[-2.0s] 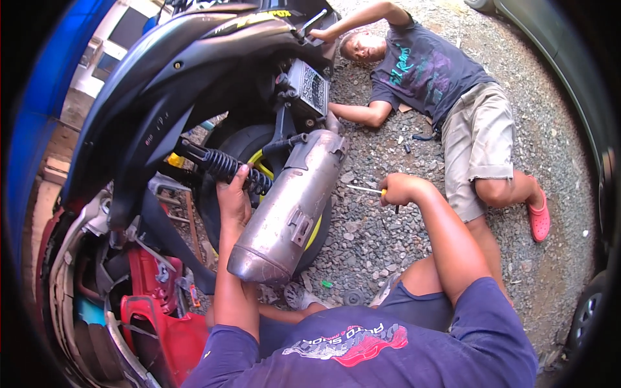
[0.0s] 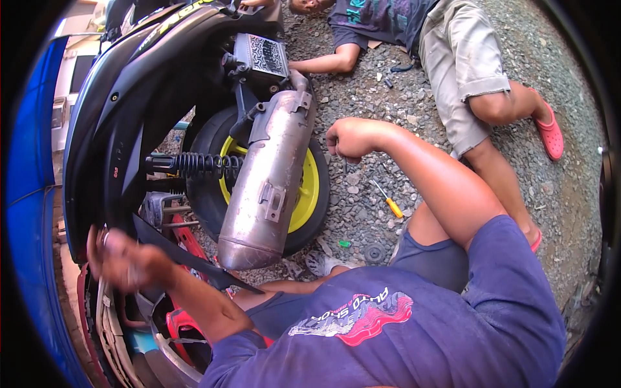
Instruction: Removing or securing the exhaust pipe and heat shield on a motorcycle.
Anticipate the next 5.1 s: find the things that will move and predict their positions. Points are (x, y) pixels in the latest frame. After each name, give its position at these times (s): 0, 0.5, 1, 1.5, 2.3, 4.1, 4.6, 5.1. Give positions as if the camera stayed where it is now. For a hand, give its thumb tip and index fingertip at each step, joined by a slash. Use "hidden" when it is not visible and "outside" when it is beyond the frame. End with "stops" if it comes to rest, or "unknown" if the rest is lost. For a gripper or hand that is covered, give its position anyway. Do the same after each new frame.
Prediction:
yellow-handled screwdriver: (390, 202) (390, 202) (390, 202) (390, 202) (390, 202) (353, 175) (340, 165) (329, 182)
left hand: (108, 233)/(97, 233) (75, 236)/(69, 241) (61, 249)/(55, 254) (59, 243)/(65, 246) (205, 256)/(174, 236) (238, 219)/(231, 177) (233, 208)/(230, 178) (233, 207)/(234, 179)
right hand: (347, 149)/(337, 152) (343, 158)/(332, 156) (349, 147)/(345, 150) (348, 149)/(340, 151) (337, 156)/(334, 160) (363, 181)/(363, 174) (348, 174)/(342, 164) (342, 194)/(337, 176)

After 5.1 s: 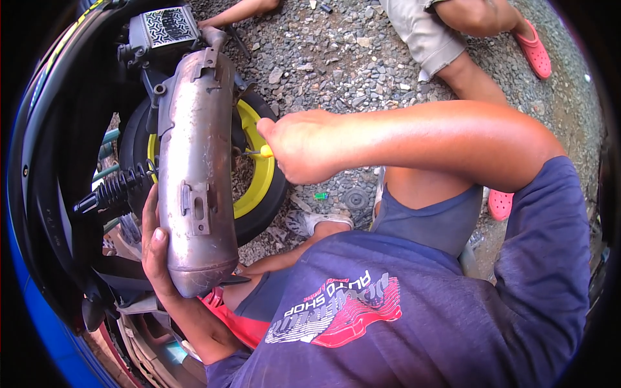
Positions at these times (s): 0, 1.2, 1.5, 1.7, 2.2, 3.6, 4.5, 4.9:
yellow-handled screwdriver: (265, 151) (263, 167) (266, 167) (265, 167) (265, 161) (273, 163) (272, 168) (276, 145)
left hand: (159, 231)/(160, 184) (162, 236)/(158, 184) (162, 235)/(157, 186) (157, 234)/(159, 189) (255, 186)/(279, 168) (247, 163)/(258, 153) (249, 164)/(257, 156) (250, 147)/(260, 142)
right hand: (290, 157)/(279, 135) (272, 177)/(275, 168) (272, 176)/(273, 168) (273, 175)/(273, 169) (271, 168)/(278, 146) (242, 91)/(254, 87) stops

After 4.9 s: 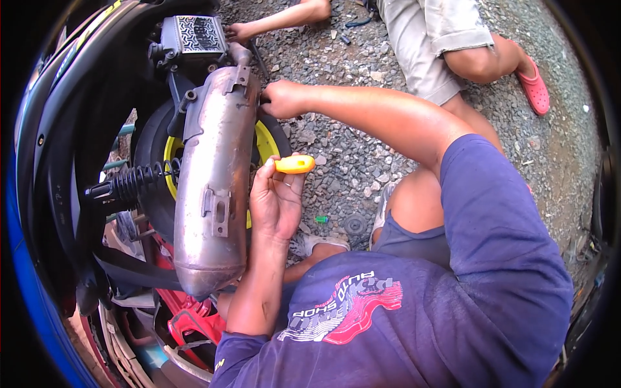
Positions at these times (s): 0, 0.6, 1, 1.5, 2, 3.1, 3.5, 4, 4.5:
yellow-handled screwdriver: (290, 165) (287, 179) (330, 190) (312, 210) stops
left hand: (267, 164)/(277, 160) (266, 171)/(274, 168) (321, 176)/(323, 171) (204, 249)/(226, 217) (185, 250)/(205, 211) unknown
right hand: (262, 111)/(267, 107) (261, 112)/(268, 109) (265, 111)/(282, 120) (264, 111)/(268, 114) (266, 113)/(271, 109) (261, 113)/(264, 107) (264, 107)/(263, 101) (260, 108)/(259, 103) (269, 106)/(268, 103)

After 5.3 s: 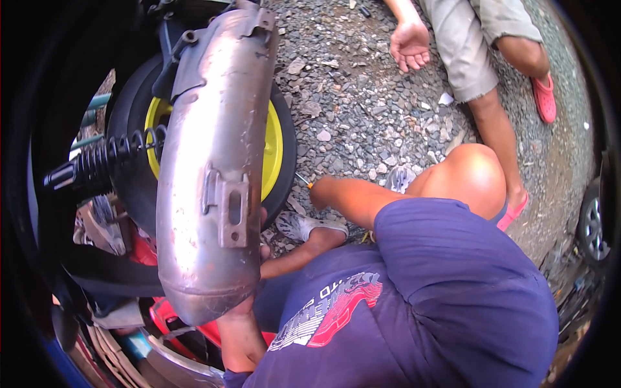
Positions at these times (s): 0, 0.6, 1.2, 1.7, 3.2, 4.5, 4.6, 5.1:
yellow-handled screwdriver: (310, 184) (309, 182) (366, 93) (320, 118) (305, 155) (313, 145) (306, 146) (293, 159)
silver exhaust muffler: (215, 165) (225, 151) (235, 152) (223, 154) (225, 159) stops
left hand: (182, 247)/(210, 203) (182, 245)/(212, 200) (188, 243)/(219, 199) (177, 250)/(206, 201) (151, 239)/(158, 204) (111, 132)/(130, 100) (127, 233)/(129, 199) (291, 139)/(320, 119)
right hand: (323, 209)/(323, 199) (329, 207)/(318, 200) (371, 96)/(369, 95) (330, 129)/(334, 119) (311, 165)/(310, 154) (316, 154)/(312, 147) (313, 152)/(310, 140) (304, 140)/(318, 110)

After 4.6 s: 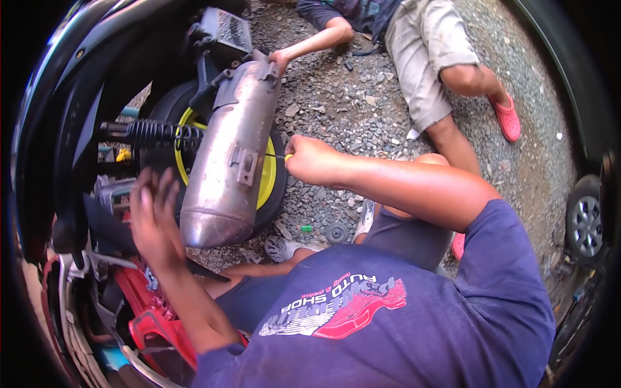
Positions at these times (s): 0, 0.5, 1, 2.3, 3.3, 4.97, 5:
yellow-handled screwdriver: (287, 157) (276, 159) (303, 166) (310, 173) (301, 172) (295, 170) (294, 169)
left hand: (150, 192)/(156, 173) (277, 151)/(297, 140) (288, 158)/(285, 154) (296, 162)/(291, 160) (287, 162)/(284, 156) (291, 167)/(293, 158) (289, 168)/(295, 156)
right hand: (291, 161)/(291, 157) (285, 152)/(297, 134) (306, 127)/(302, 119) (245, 51)/(246, 49) (233, 60)/(241, 59) (295, 180)/(297, 147) (294, 180)/(297, 146)

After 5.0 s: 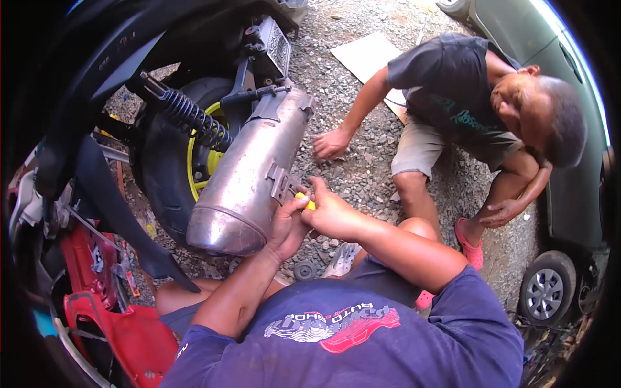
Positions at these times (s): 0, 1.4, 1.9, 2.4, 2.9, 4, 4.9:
yellow-handled screwdriver: (305, 201) (302, 207) (313, 202) (313, 212) (332, 216) (349, 193) (339, 109)
silver exhaust muffler: (251, 173) (261, 164) (265, 163) (267, 172) (271, 175) (269, 179) (274, 179)
left hand: (303, 198)/(309, 189) (280, 174)/(237, 156) (279, 173)/(237, 156) (244, 163)/(261, 190) (231, 179)/(268, 198) stops
right hand: (304, 211)/(311, 181) (311, 219)/(306, 202) (312, 212)/(313, 199) (308, 218)/(314, 211) (321, 218)/(324, 207) (349, 202)/(350, 191) (341, 115)/(337, 106)

